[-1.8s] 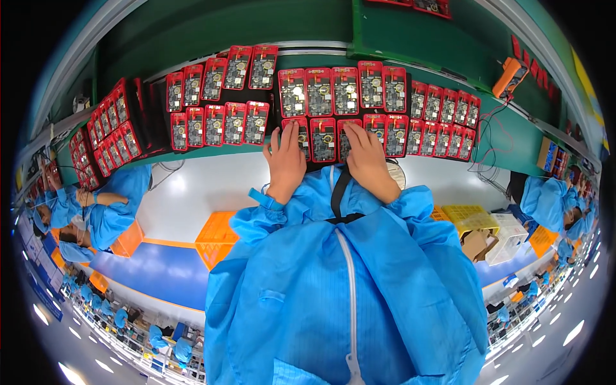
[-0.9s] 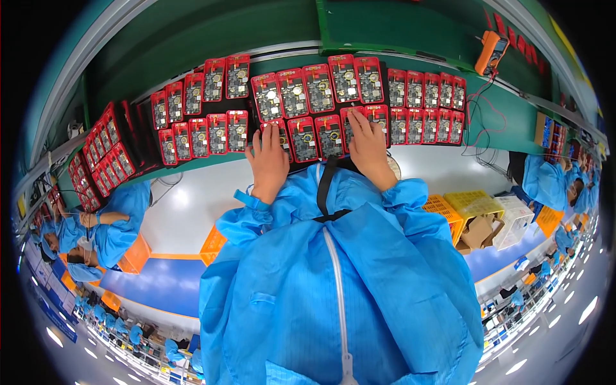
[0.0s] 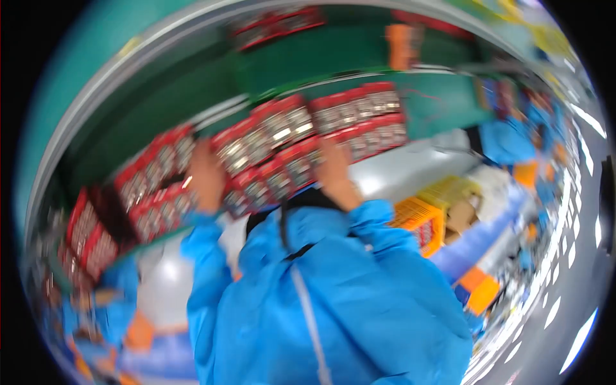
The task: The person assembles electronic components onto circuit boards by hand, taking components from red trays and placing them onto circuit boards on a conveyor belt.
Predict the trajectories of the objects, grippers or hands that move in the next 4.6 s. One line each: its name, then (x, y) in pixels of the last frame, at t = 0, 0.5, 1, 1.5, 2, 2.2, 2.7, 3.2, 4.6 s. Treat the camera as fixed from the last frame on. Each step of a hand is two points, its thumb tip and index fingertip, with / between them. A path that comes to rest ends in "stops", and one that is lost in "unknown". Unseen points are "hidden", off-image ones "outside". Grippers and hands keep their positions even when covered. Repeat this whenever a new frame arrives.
left hand: (215, 160)/(208, 140) (206, 163)/(199, 144) (207, 162)/(199, 145) (217, 175)/(198, 161) (228, 193)/(209, 188) (228, 188)/(206, 186) (268, 213)/(238, 185) (264, 209)/(237, 183) (144, 214)/(136, 215)
right hand: (318, 164)/(319, 142) (316, 174)/(324, 153) (316, 170)/(319, 150) (320, 164)/(323, 147) (318, 157)/(326, 141) (312, 164)/(325, 143) (271, 118)/(264, 101) (274, 125)/(268, 107) (207, 194)/(210, 169)

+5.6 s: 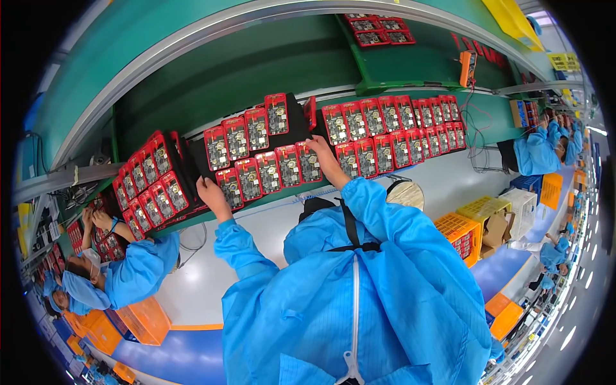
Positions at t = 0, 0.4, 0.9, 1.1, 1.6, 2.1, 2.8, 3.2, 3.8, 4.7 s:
black foam tray of red circuit board units: (258, 153) (306, 149) (365, 136) (367, 135) stops
red housing with circuit board: (310, 112) (310, 112) (310, 112) (310, 112) (310, 112) (310, 112) (310, 112) (310, 112) (306, 118) (403, 149)
left hand: (205, 177)/(201, 174) (242, 172)/(239, 166) (312, 154)/(305, 147) (333, 171)/(311, 151) (353, 188)/(349, 157) (344, 149)/(325, 131) (335, 138)/(316, 122) (347, 119)/(339, 104) (325, 185)/(306, 171) (365, 146)/(385, 143)
right hand: (308, 140)/(309, 136) (373, 139)/(368, 134) (415, 128)/(410, 125) (401, 149)/(419, 129) (391, 162)/(414, 136) (390, 116)/(403, 96) (377, 119)/(385, 94) (385, 116)/(392, 94) (315, 102)/(305, 105) (390, 130)/(383, 136)

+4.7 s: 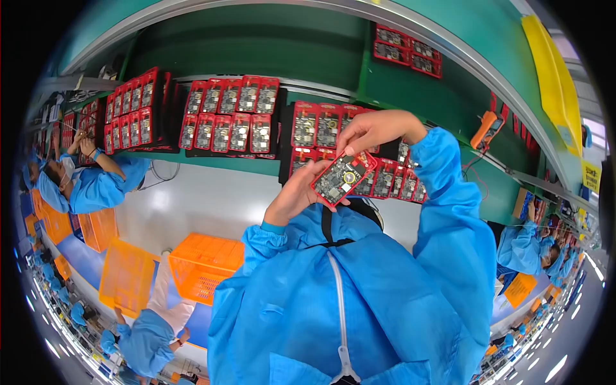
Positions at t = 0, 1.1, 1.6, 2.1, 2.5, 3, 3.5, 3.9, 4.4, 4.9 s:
red housing with circuit board: (344, 177) (355, 174) (392, 147) (388, 144) (395, 147) (387, 139) stops
left hand: (311, 157)/(341, 163) (353, 171)/(350, 157) (301, 142)/(299, 133) (286, 129)/(276, 115) (288, 130)/(281, 112) (295, 129)/(283, 115) (298, 130)/(290, 113) (325, 132)/(328, 109) (329, 132)/(330, 108) (332, 132)/(332, 108)
right hand: (346, 152)/(340, 156) (370, 161)/(366, 148) (396, 131)/(394, 126) (393, 126)/(389, 121) (401, 130)/(395, 123) (382, 120)/(381, 109) (354, 128)/(351, 111) (345, 130)/(348, 110) (346, 128)/(349, 107) (350, 129)/(353, 108)

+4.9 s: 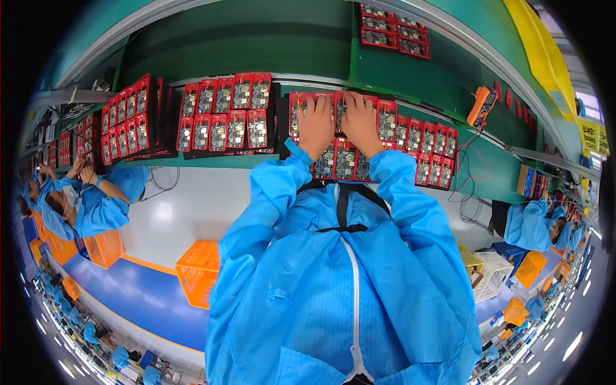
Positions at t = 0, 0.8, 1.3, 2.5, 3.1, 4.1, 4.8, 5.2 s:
left hand: (329, 120)/(327, 96) (331, 120)/(327, 96) (297, 160)/(294, 138) (312, 168)/(308, 142) (317, 165)/(312, 140) (188, 146)/(179, 146) (180, 140)/(190, 138) (175, 151)/(182, 143)
right hand: (346, 116)/(348, 94) (345, 116)/(343, 94) (316, 115)/(308, 97) (320, 103)/(310, 97) (324, 121)/(313, 98) (262, 118)/(274, 104) (275, 104)/(276, 101) (278, 100)/(274, 97)

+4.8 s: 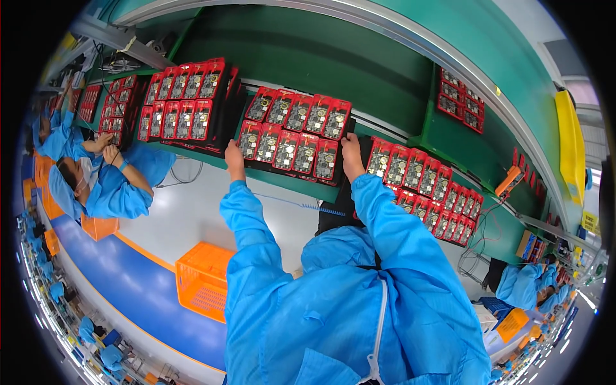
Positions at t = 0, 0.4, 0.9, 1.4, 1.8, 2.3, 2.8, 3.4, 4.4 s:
black foam tray of red circuit board units: (293, 132) (291, 132) (397, 177) (407, 195) (400, 190) stops
left hand: (230, 140)/(239, 141) (228, 151)/(236, 145) (324, 193)/(328, 184) (346, 207)/(350, 198) (337, 194)/(333, 183) (364, 168)/(357, 152) (327, 188)/(326, 183) (343, 216)/(359, 207) (315, 188)/(317, 184)
right hand: (342, 137)/(341, 133) (351, 135)/(347, 131) (452, 195)/(450, 187) (448, 211)/(447, 204) (442, 196)/(445, 187) (437, 188)/(446, 177) (415, 151)/(413, 146) (412, 144)/(412, 150) (464, 168)/(455, 163)

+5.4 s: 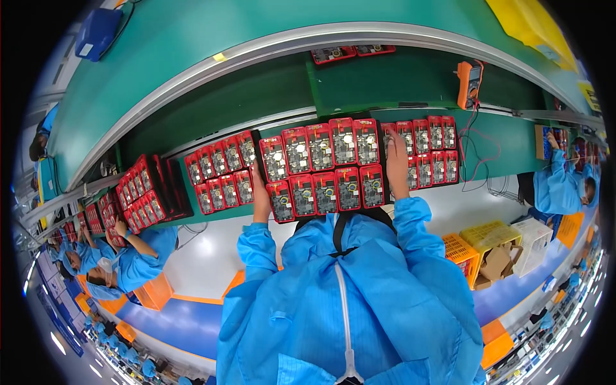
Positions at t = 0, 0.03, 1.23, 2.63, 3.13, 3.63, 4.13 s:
left hand: (256, 168)/(260, 159) (252, 171)/(256, 161) (275, 172)/(266, 157) (274, 173)/(266, 157) (276, 173)/(266, 158) (310, 165)/(302, 142) (298, 178)/(291, 160)
right hand: (388, 146)/(386, 140) (385, 143)/(383, 134) (373, 113)/(377, 114) (368, 139)/(366, 119) (367, 142)/(366, 122) (347, 139)/(340, 118) (349, 134)/(341, 117)

